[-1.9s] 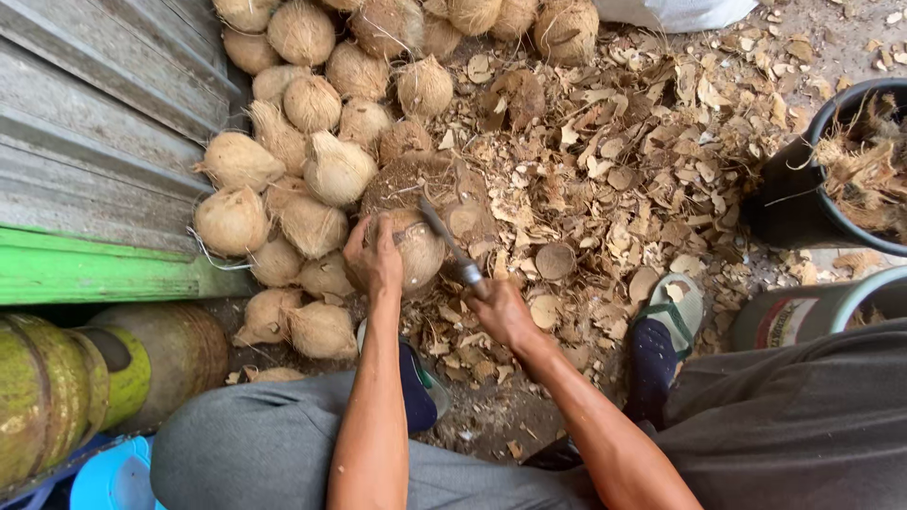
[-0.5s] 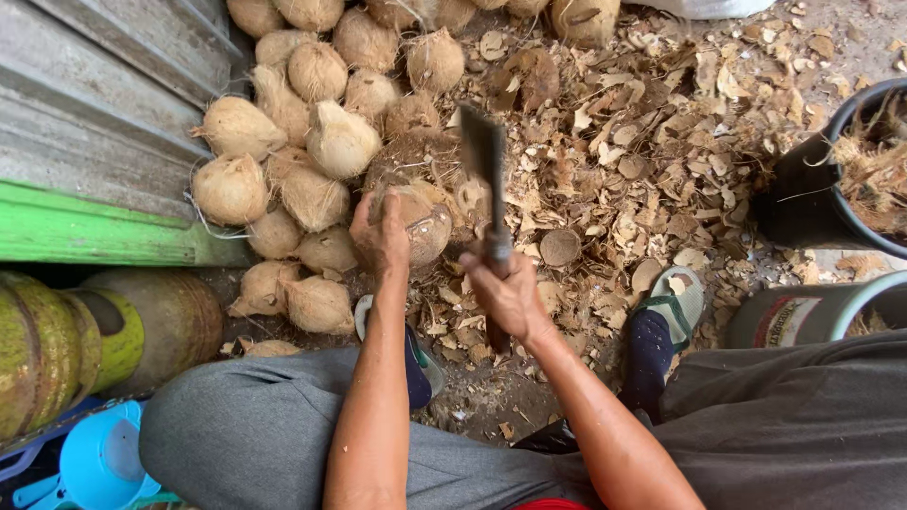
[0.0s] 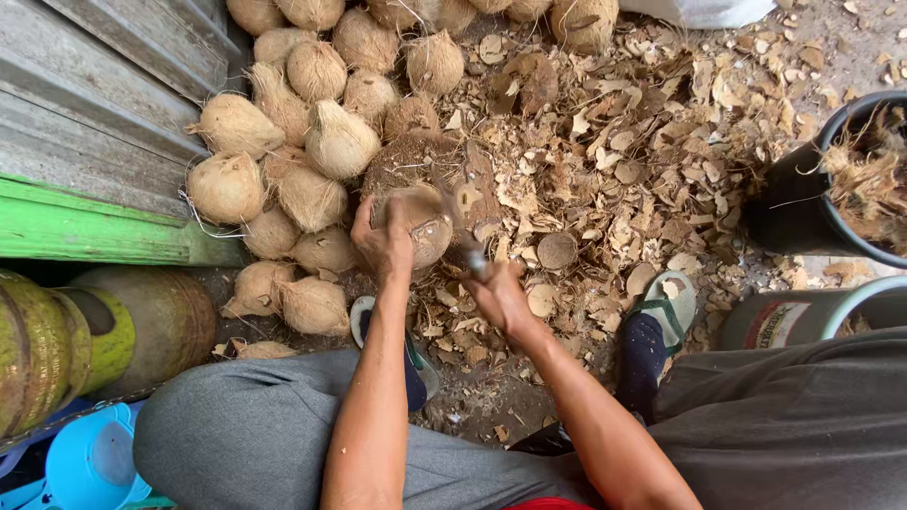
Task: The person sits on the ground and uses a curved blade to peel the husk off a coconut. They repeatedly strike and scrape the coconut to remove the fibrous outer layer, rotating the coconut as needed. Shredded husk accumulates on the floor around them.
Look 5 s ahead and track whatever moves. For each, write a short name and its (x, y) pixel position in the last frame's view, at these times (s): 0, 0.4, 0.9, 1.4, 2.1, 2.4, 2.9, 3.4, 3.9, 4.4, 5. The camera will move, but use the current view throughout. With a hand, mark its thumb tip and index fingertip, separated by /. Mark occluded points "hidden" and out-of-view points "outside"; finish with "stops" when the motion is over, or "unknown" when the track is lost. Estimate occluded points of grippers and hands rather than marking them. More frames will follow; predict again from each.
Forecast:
machete with wooden handle: (472, 252) (490, 244) (467, 257) (476, 259) (472, 264) (471, 259) (468, 261) (486, 254) (483, 250) (483, 250) (499, 252)
left hand: (392, 197)/(379, 196) (391, 201)/(379, 201) (395, 192)/(384, 200) (399, 191)/(379, 198) (386, 203)/(377, 205) (382, 200)/(375, 203) (388, 196)/(379, 206) (396, 184)/(400, 193) (389, 178)/(403, 197) (397, 183)/(400, 187) (395, 179)/(398, 186)
right hand: (474, 272)/(476, 288) (475, 269)/(479, 272) (460, 278)/(465, 294) (473, 275)/(479, 283) (460, 281)/(465, 299) (454, 269)/(466, 293) (468, 273)/(471, 289) (469, 290)/(479, 300) (471, 269)/(475, 284) (466, 265)/(476, 286) (484, 268)/(490, 282)

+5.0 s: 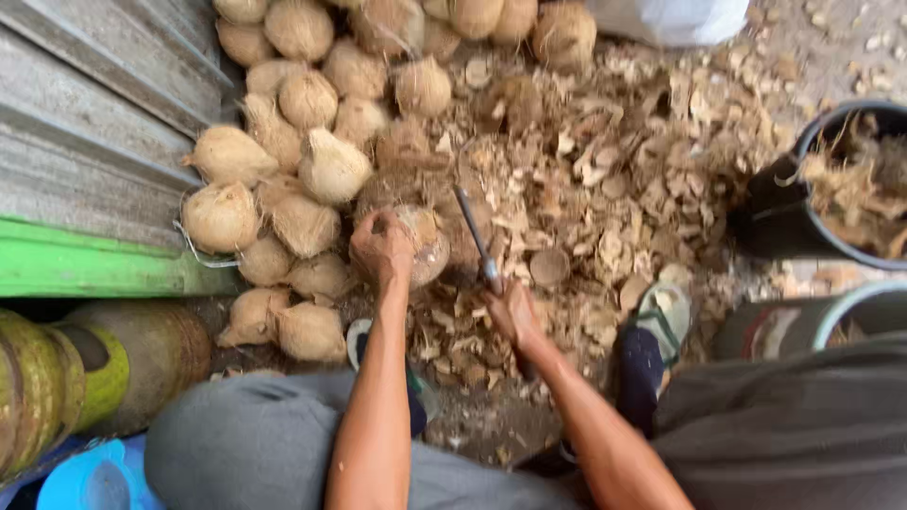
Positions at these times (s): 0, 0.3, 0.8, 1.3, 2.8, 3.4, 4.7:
round brown coconut: (412, 245) (410, 242) (412, 239) (414, 239) (392, 259) (395, 257) (403, 244)
machete with wooden handle: (489, 266) (475, 265) (468, 269) (467, 258) (457, 278) (463, 279) (464, 272)
left hand: (383, 199)/(387, 206) (383, 215)/(389, 217) (387, 211)/(389, 214) (385, 211)/(387, 212) (373, 227)/(373, 239) (374, 225)/(369, 246) (377, 210)/(382, 216)
right hand: (475, 283)/(482, 296) (468, 286)/(473, 299) (467, 288)/(471, 300) (452, 285)/(452, 298) (459, 294)/(463, 306) (466, 307)/(478, 309) (456, 292)/(466, 310)

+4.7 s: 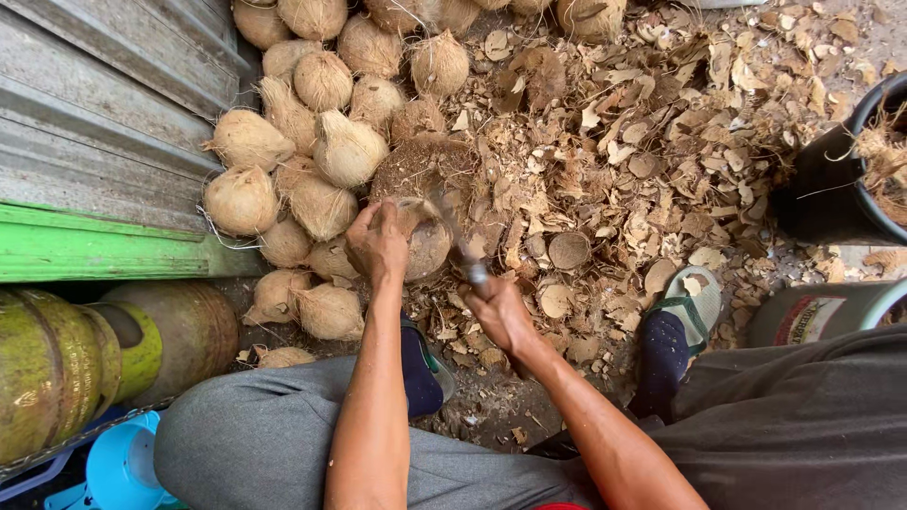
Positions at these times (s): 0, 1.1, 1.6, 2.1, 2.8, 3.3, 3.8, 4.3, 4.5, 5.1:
machete with wooden handle: (473, 268) (476, 267) (481, 259) (487, 261) (520, 254) (495, 246) (484, 273) (498, 268) (493, 261) (484, 274)
left hand: (388, 204)/(393, 209) (394, 208)/(390, 217) (396, 220)/(375, 215) (394, 221)/(377, 220) (416, 213)/(399, 211) (404, 202)/(403, 221) (407, 203)/(409, 214) (398, 202)/(394, 203) (383, 209)/(389, 208) (386, 208)/(394, 207)
right hand: (465, 287)/(475, 306) (468, 293)/(482, 305) (466, 281)/(477, 297) (476, 291)/(484, 301) (505, 279)/(517, 296) (476, 287)/(499, 308) (468, 289)/(475, 304) (482, 281)/(488, 292) (477, 281)/(485, 294) (468, 292)/(478, 308)

